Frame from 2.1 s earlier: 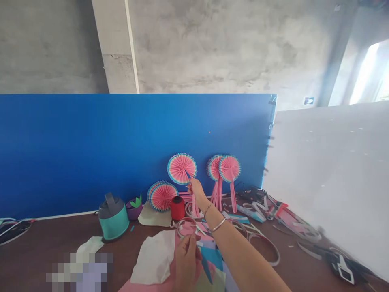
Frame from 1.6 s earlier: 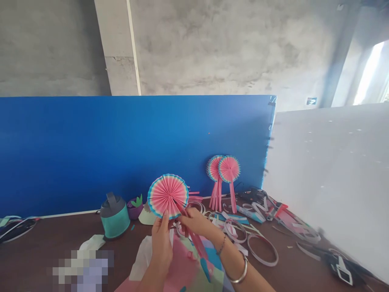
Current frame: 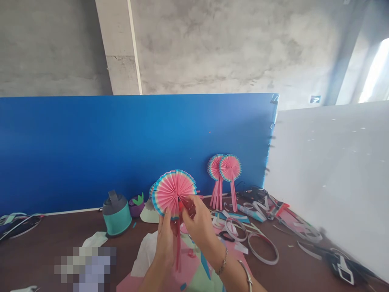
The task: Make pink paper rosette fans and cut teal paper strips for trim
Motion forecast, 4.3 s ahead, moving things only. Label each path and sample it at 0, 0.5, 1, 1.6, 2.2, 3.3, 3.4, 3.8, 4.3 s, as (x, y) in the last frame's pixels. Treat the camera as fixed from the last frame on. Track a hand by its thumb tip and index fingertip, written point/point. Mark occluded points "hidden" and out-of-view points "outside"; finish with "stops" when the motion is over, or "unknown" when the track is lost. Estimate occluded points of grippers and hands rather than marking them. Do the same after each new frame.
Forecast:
pink paper rosette fan with handles: (174, 195) (177, 195) (180, 196) (182, 198) (182, 199) (182, 200) (182, 200) (185, 199) (189, 196)
left hand: (172, 206)/(174, 200) (171, 207)/(173, 204) (176, 209)/(177, 207) (181, 209)/(181, 216) (182, 210)/(181, 217) (186, 213)/(187, 218) (187, 213)/(187, 219) (186, 212)/(186, 209) (187, 215)/(186, 218)
right hand: (187, 209)/(182, 205) (185, 210)/(180, 214) (186, 210)/(182, 217) (191, 203)/(187, 205) (190, 204)/(186, 207) (189, 205)/(186, 210) (189, 205)/(186, 209) (192, 206)/(190, 209) (196, 200)/(194, 204)

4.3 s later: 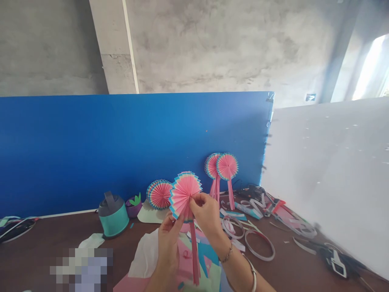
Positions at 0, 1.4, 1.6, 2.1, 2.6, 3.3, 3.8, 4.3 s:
pink paper rosette fan with handles: (185, 195) (192, 169) stops
left hand: (183, 215)/(182, 218) (181, 223)/(188, 229) (179, 223)/(188, 238) (203, 257)/(204, 257) outside/(202, 257) outside outside/(220, 283) (171, 268)/(174, 267)
right hand: (193, 199)/(190, 204) (194, 181)/(194, 184) (198, 196)/(198, 200) (214, 234)/(211, 238) (221, 239)/(217, 244) (217, 243)/(213, 248) (211, 249)/(207, 252) (210, 246)/(208, 253)

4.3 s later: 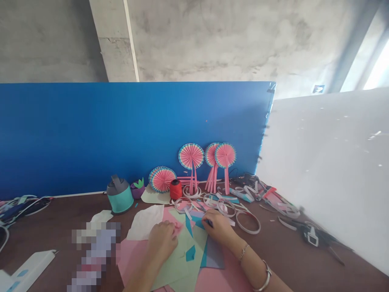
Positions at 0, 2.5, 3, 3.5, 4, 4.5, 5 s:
pink paper sheet: (136, 256) (188, 211) (189, 241) (189, 247) (194, 246) (193, 248) (190, 248)
strip of white double-sided tape: hidden hidden hidden (221, 207) (222, 196) (207, 201) (193, 216)
left hand: (171, 236)/(174, 235) (162, 209)/(163, 205) (168, 214)/(167, 211) (165, 226)/(168, 215) (191, 249)/(197, 231) (188, 235)/(193, 222) (189, 232)/(190, 212)
right hand: (205, 221)/(203, 226) (204, 212)/(202, 212) (209, 232)/(209, 232) (224, 212)/(222, 215) (222, 200)/(220, 205) (209, 207)/(206, 208) (196, 223)/(195, 230)

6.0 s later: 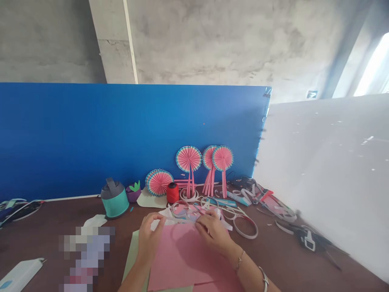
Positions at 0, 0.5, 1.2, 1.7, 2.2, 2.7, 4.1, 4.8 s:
left hand: (163, 218)/(163, 221) (157, 215)/(157, 218) (155, 215)/(155, 218) (158, 216)/(157, 220) (161, 218)/(162, 222) (155, 215)/(155, 218) (159, 216)/(157, 220) (141, 213)/(142, 216)
right hand: (197, 222)/(199, 232) (206, 216)/(200, 219) (210, 212)/(204, 214) (214, 219)/(204, 212) (215, 214)/(208, 209) (211, 210)/(207, 218) (212, 213)/(206, 216) unknown

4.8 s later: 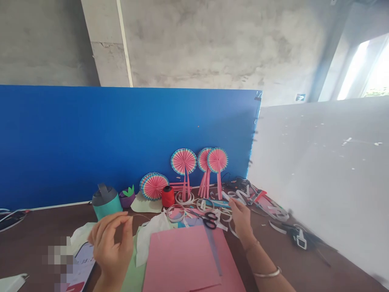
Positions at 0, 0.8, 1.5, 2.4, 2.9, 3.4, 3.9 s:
strip of white double-sided tape: (177, 221) (175, 223) (176, 223) (179, 230) (177, 232) stops
left hand: (133, 219)/(135, 221) (151, 210)/(152, 214) (153, 222)/(148, 227) (156, 232)/(151, 240) (152, 236)/(150, 238) (151, 238)/(150, 240) (151, 239)/(152, 243)

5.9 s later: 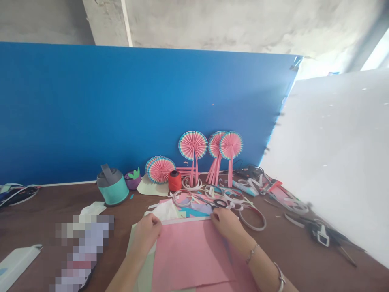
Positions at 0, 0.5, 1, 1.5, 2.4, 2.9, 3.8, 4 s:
left hand: (156, 225)/(158, 229) (155, 225)/(158, 228) (155, 226)/(159, 229) (155, 226)/(159, 228) (155, 226)/(159, 227) (161, 221)/(163, 221) (162, 213)/(160, 208) (162, 212)/(152, 195)
right hand: (215, 215)/(215, 221) (214, 215)/(214, 221) (215, 216)/(214, 219) (214, 215)/(214, 218) (216, 210)/(216, 214) (201, 224)/(199, 221) (205, 224)/(210, 228) (208, 220)/(214, 224)

